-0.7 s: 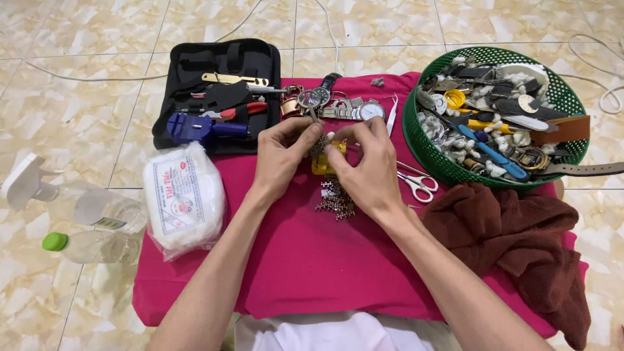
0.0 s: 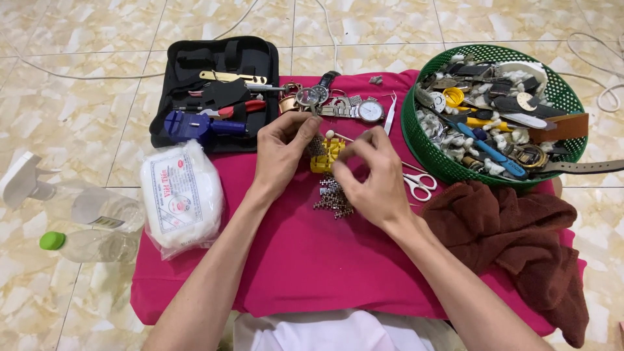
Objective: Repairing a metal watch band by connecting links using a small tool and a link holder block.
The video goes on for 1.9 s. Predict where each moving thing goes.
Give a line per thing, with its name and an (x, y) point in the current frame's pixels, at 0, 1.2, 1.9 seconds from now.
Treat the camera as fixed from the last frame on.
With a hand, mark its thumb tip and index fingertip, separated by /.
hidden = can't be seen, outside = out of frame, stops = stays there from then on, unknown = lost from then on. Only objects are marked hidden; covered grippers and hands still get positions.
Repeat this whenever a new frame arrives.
left hand: (317, 118)/(322, 120) (307, 110)/(308, 115) (311, 122)/(315, 122)
right hand: (341, 166)/(342, 163) (330, 151)/(328, 146) (326, 149)/(324, 143)

